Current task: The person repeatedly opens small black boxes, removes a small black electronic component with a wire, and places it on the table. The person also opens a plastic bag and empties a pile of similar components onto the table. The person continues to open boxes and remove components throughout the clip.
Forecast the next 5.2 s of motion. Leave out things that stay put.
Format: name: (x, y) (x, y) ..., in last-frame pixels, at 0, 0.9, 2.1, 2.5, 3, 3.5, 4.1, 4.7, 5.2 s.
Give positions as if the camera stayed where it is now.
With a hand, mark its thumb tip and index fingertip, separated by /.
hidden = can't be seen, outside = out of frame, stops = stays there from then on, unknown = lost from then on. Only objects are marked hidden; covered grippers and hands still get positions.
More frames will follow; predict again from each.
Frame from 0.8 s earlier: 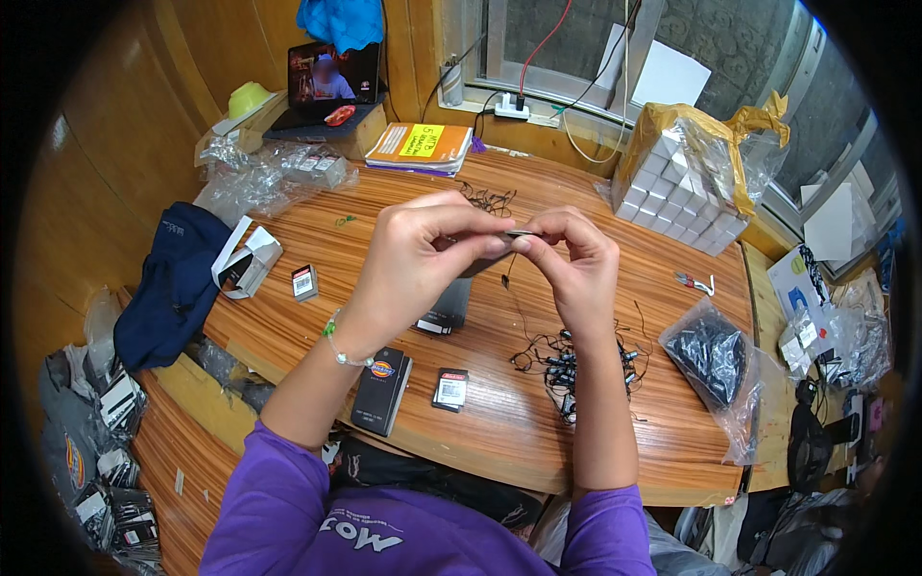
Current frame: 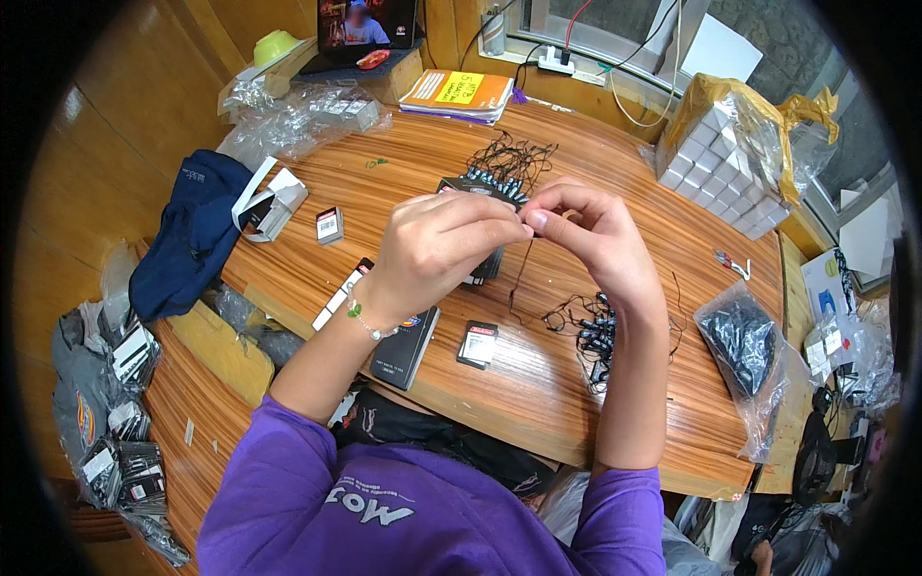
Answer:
black hang tag with barcode card: (516, 225) (515, 246) (566, 268) (511, 285) (528, 280) (533, 265) (566, 253) (545, 262) (531, 278)
long white-panel tag: (341, 294) (341, 294) (415, 241) (504, 233) (509, 234) (532, 183) (507, 252) (487, 220) (528, 276)
black string with plastic seal: (516, 291) (516, 261) hidden (535, 258) (552, 259) (556, 263) (533, 237) (524, 212) (521, 199)
left hand: (503, 236)/(519, 228) (496, 255)/(508, 239) (419, 218)/(417, 197) (514, 203)/(512, 184) (523, 204)/(523, 183) (523, 202)/(533, 189) (518, 231)/(518, 212) (527, 224)/(522, 202) (508, 201)/(510, 194)
right hand: (533, 216)/(529, 216) (615, 160)/(600, 159) (554, 202)/(558, 190) (542, 196)/(548, 183) (551, 200)/(559, 180) (552, 183)/(546, 171) (654, 158)/(641, 157) (607, 168)/(597, 151) (546, 207)/(554, 190)

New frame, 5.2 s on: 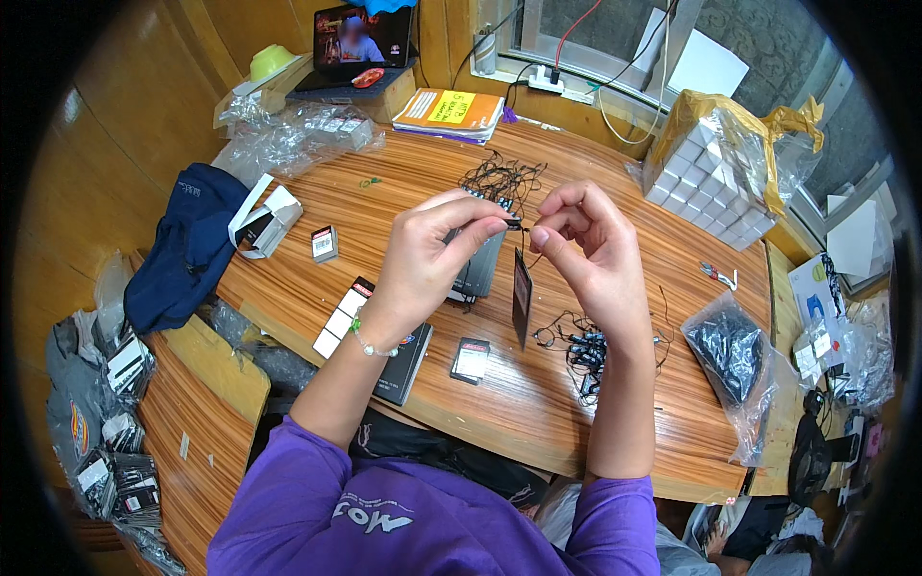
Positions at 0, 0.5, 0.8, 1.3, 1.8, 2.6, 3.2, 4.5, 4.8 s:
black hang tag with barcode card: (521, 298) (508, 295) (504, 284) (525, 279) (461, 256) (471, 252) stops
long white-panel tag: (519, 298) (505, 295) (501, 287) (521, 330) hidden hidden hidden hidden hidden
black string with plastic seal: (511, 223) (511, 243) (519, 228) (571, 176) (523, 188) (509, 208) hidden hidden hidden
second black hang tag: (401, 364) (401, 364) (401, 364) (401, 364) (401, 364) (401, 364) (387, 342) (492, 336) (504, 336)
small barcode card: (470, 359) (470, 359) (470, 359) (470, 359) (470, 359) (470, 359) (474, 359) (479, 320) (495, 322)
second black string with plastic seal: hidden hidden hidden hidden hidden hidden hidden (591, 315) (613, 277)
left hand: (499, 225)/(501, 218) (503, 231)/(502, 233) (510, 216)/(508, 215) (536, 269)/(527, 207) (475, 238)/(483, 211) (403, 310)/(406, 256) (397, 348)/(400, 308) (462, 307)/(465, 292) (479, 309)/(486, 299)
right hand: (536, 230)/(543, 214) (521, 241)/(534, 229) (518, 227)/(513, 241) (572, 183)/(539, 204) (602, 128)/(589, 138) (523, 143)/(525, 158) (482, 371)/(489, 347) (594, 313)/(602, 310) (616, 279)/(612, 281)

